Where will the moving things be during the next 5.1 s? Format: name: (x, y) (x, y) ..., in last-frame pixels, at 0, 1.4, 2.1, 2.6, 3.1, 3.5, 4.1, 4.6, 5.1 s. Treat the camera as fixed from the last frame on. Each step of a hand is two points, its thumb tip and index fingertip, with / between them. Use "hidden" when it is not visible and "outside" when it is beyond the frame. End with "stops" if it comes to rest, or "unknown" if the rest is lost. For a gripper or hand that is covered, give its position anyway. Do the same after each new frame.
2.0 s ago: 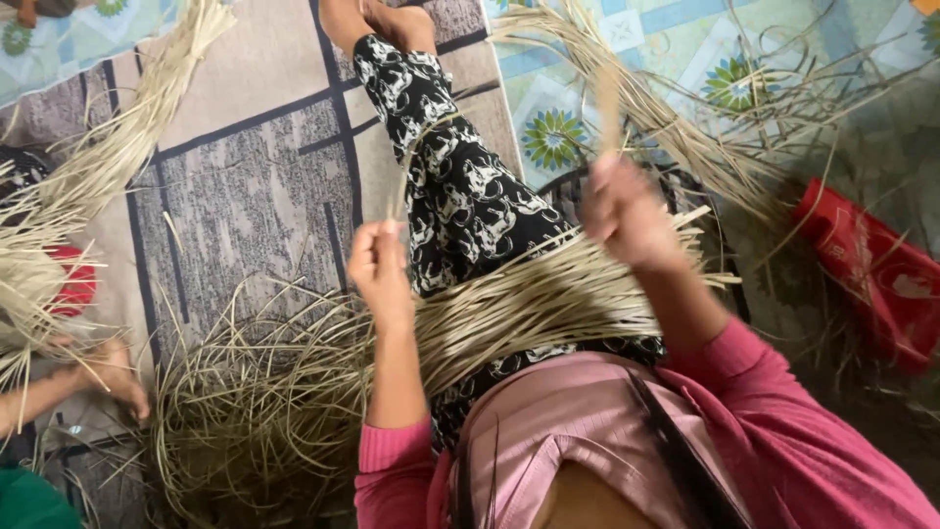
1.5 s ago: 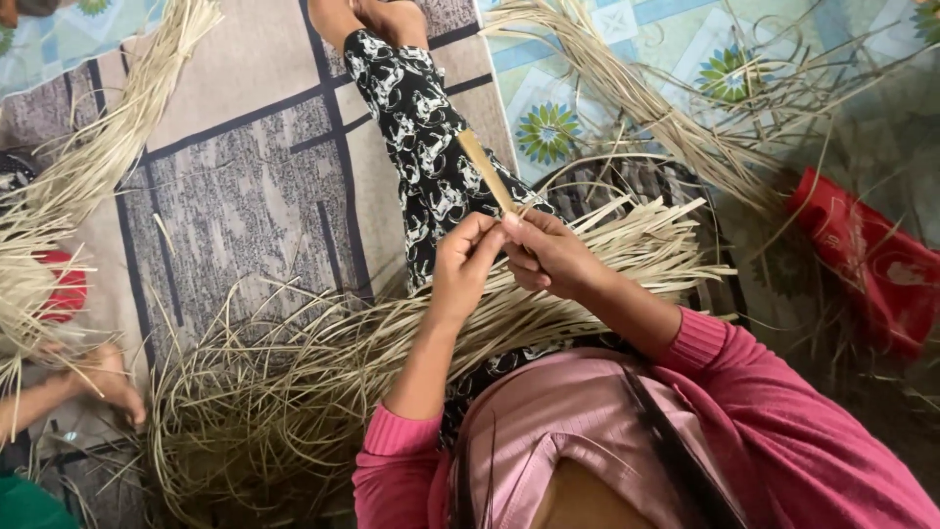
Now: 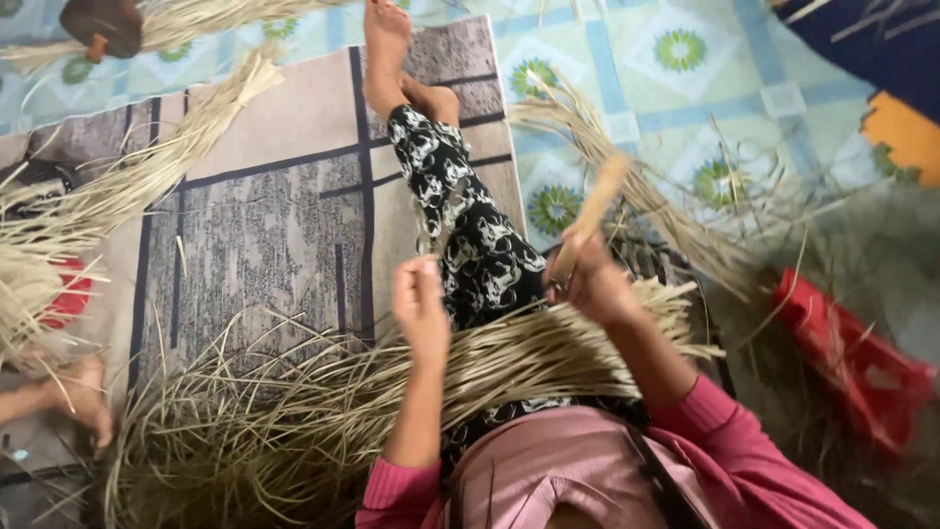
flat bamboo scraper stick: (590, 217) (453, 312) (402, 142) (482, 112) (474, 190) (556, 178) (681, 225) (653, 257) (694, 243)
few thin dried leaf strips: (435, 228) (196, 242) (309, 338) (424, 258) (489, 234) (485, 269) (410, 365) (510, 320) (552, 320)
left hand: (431, 267)/(434, 258) (224, 273)/(245, 272) (108, 485)/(114, 496) (132, 480)/outside (437, 320)/(432, 304) (383, 348)/(390, 342) (128, 444)/(131, 443) (491, 318)/(489, 272) (547, 348)/(560, 318)
right hand: (585, 232)/(565, 233) (493, 315)/(509, 344) (426, 160)/(433, 191) (482, 163)/(478, 174) (488, 221)/(496, 243) (570, 196)/(566, 228) (695, 246)/(688, 267) (663, 282)/(660, 303) (706, 265)/(701, 289)

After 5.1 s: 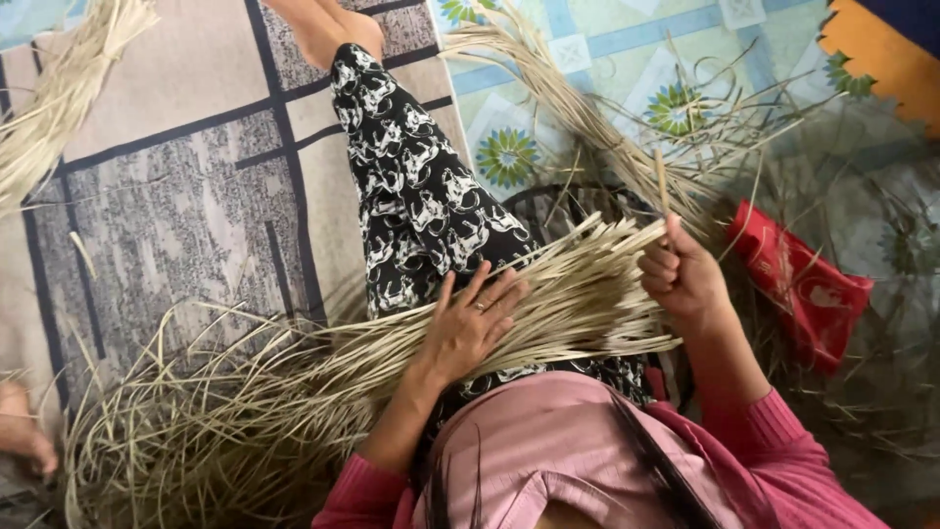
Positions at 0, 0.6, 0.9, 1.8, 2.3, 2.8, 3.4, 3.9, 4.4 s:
flat bamboo scraper stick: (664, 194) (751, 147) (535, 140) (545, 68) (536, 79) (529, 80) (557, 78) (566, 96) hidden
loose bundle of dried leaf strips: (587, 118) (587, 118) (587, 118) (561, 95) (549, 121) (541, 118) (548, 135) (566, 148) (562, 150)
left hand: (511, 319)/(524, 285) (553, 341)/(572, 301) (527, 281)/(537, 250) (495, 206)/(498, 191) (452, 145)/(457, 139) (448, 87)/(451, 85) (429, 88)/(433, 79) (426, 80)/(426, 80) (426, 73)/(426, 73)
right hand: (675, 218)/(670, 245) (725, 182)/(716, 181) (551, 170)/(546, 157) (545, 85)/(568, 81) (532, 114)/(542, 107) (527, 118)/(532, 112) (538, 112)/(550, 108) (562, 133)/(569, 130) (548, 141)/(554, 139)

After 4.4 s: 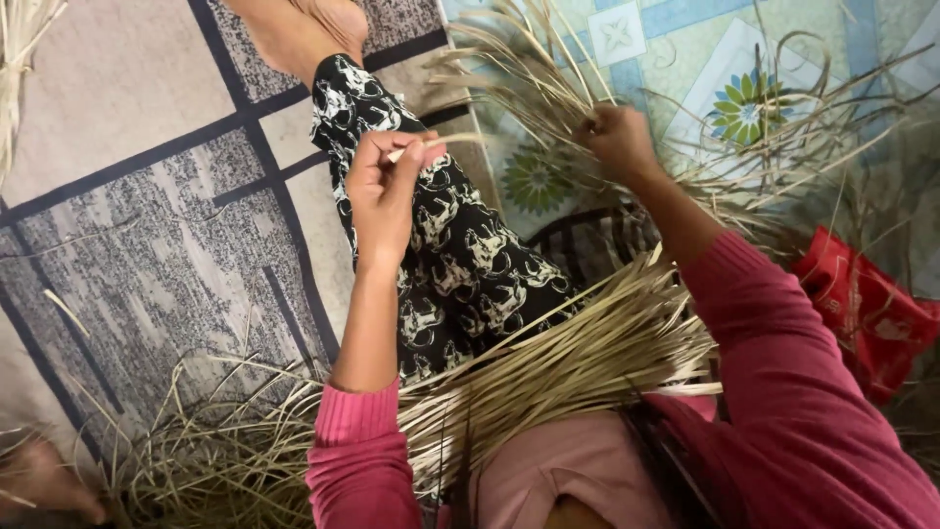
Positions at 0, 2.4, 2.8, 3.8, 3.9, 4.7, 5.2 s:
flat bamboo scraper stick: hidden (482, 269) (771, 130) (618, 213) (614, 211) (559, 258) (429, 309)
few thin dried leaf strips: (467, 138) (327, 30) (278, 218) (135, 330) (98, 300) (487, 204) (541, 194)
loose bundle of dried leaf strips: (595, 147) (623, 91) stops
left hand: (419, 144)/(419, 142) outside (129, 437)/(131, 406) outside outside (476, 268)/(455, 297) (482, 319)/(479, 340)
right hand: (577, 134)/(585, 131) (528, 309)/(455, 308) (703, 155)/(666, 122) (585, 213)/(534, 205) (574, 218)/(532, 220) (547, 296)/(506, 306) (456, 333)/(480, 295)

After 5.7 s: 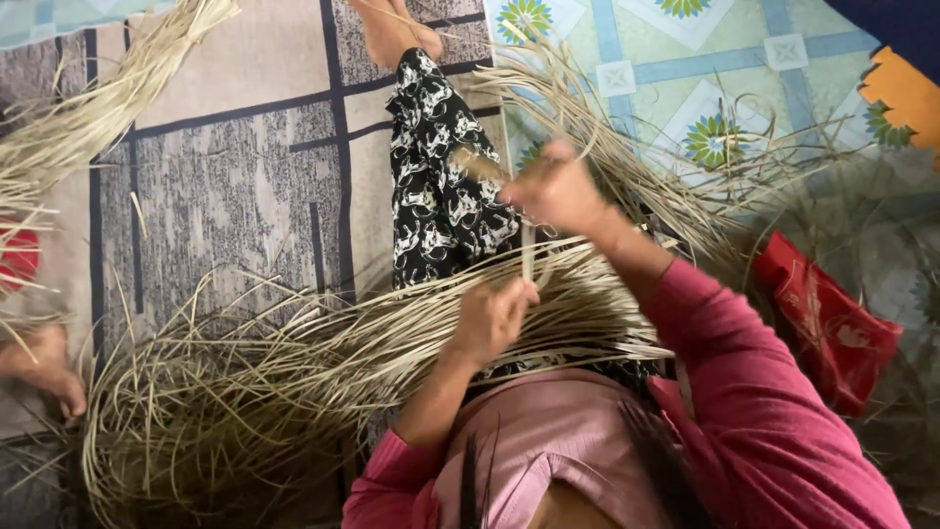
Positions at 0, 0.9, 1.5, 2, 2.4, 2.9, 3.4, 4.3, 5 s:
flat bamboo scraper stick: (485, 169) (578, 91) (548, 112) (565, 120) (566, 153) (573, 151) (486, 228) (615, 55) (509, 206)
few thin dried leaf strips: (532, 242) (522, 206) (513, 215) (516, 208) (521, 214) (519, 210) (558, 172) (550, 179) (549, 173)
left hand: (528, 293)/(535, 301) (497, 247)/(516, 264) (494, 239)/(514, 257) (500, 238)/(518, 254) (505, 243)/(522, 258) (502, 237)/(519, 253) (510, 259)/(506, 270) (512, 266)/(526, 273) (520, 242)/(516, 241)
right hand: (507, 183)/(527, 180) (584, 106)/(572, 108) (557, 137)/(529, 112) (576, 127)/(534, 109) (567, 143)/(543, 145) (572, 137)/(545, 156) (484, 239)/(505, 235) (597, 65)/(596, 69) (496, 220)/(515, 223)

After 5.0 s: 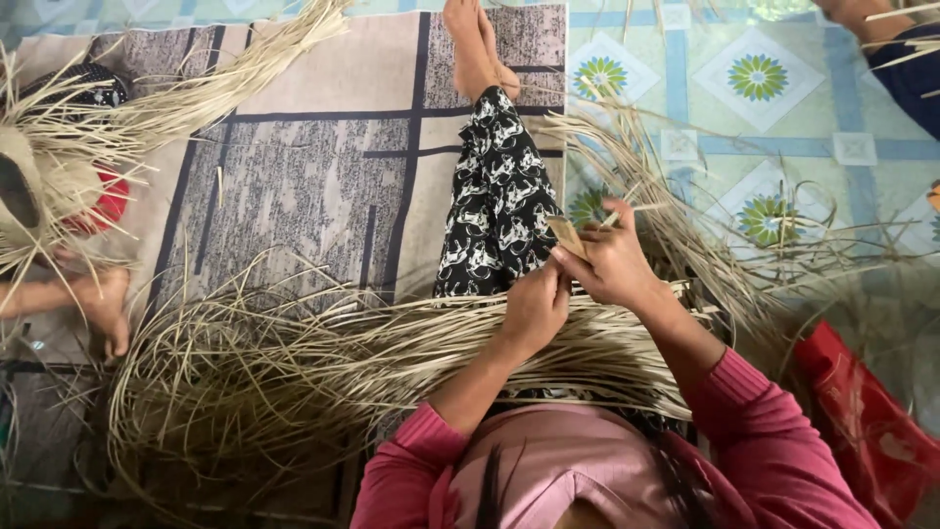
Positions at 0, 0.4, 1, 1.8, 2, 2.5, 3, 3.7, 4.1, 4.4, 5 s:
flat bamboo scraper stick: (570, 240) (575, 239) (575, 240) (745, 113) (680, 172) (552, 242) (543, 238) (545, 207) (667, 156) (562, 247) (534, 232)
few thin dried leaf strips: (611, 217) (613, 221) (602, 226) (615, 207) (591, 208) (535, 206) (602, 208) (563, 239) (550, 242) (590, 220) (628, 220)
left hand: (571, 276)/(567, 274) (573, 277)/(573, 277) (577, 278)/(580, 277) (564, 257)/(580, 263) (551, 245)/(569, 249) (533, 235)/(540, 244) (549, 265)/(551, 281) (552, 271)/(560, 288) (539, 284)/(548, 290) (555, 264)/(564, 274) (555, 271)/(558, 268)
right hand: (556, 249)/(571, 257) (557, 246)/(574, 253) (561, 245)/(579, 250) (754, 84)/(744, 67) (677, 159)/(665, 165) (568, 264)/(551, 263) (569, 282)/(553, 254) (571, 230)/(565, 221) (670, 177)/(659, 174) (595, 272)/(572, 258) (552, 261)/(549, 256)

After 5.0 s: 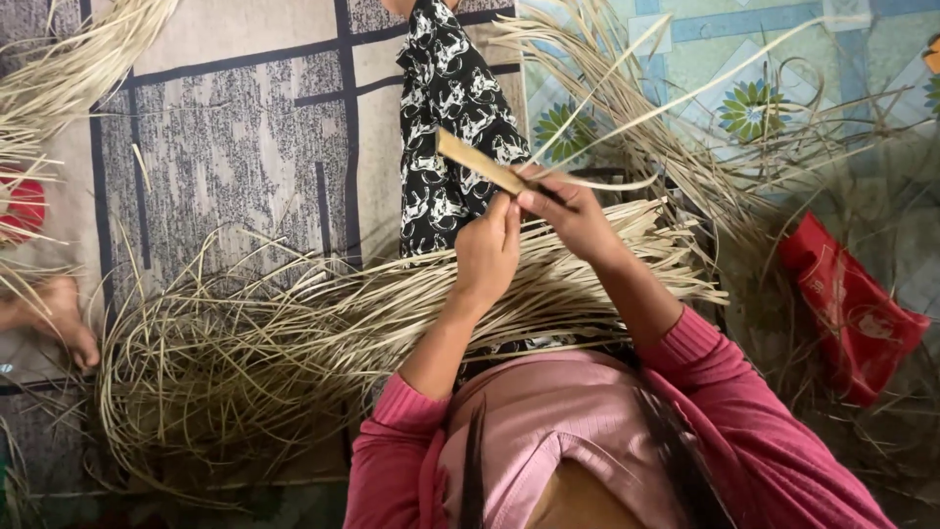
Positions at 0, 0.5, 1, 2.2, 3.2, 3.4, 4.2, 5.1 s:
flat bamboo scraper stick: (488, 166) (655, 30) (493, 182) hidden (497, 149) (500, 145) (679, 18) (532, 113)
few thin dried leaf strips: (595, 135) (605, 138) (532, 142) (596, 120) (557, 118) (559, 124) (606, 116) (587, 127)
left hand: (518, 207)/(522, 202) (513, 257)/(522, 264) (505, 203)/(516, 206) (510, 232)/(521, 237) (502, 179)/(496, 180) (509, 183)/(508, 187) (518, 226)/(522, 227) (534, 201)/(536, 205)
right hand: (512, 198)/(509, 192) (666, 61)/(669, 48) (536, 205)/(514, 191) (694, 21)/(694, 7) (528, 188)/(516, 173) (526, 186)/(514, 171) (682, 45)/(680, 31) (558, 149)/(556, 158)

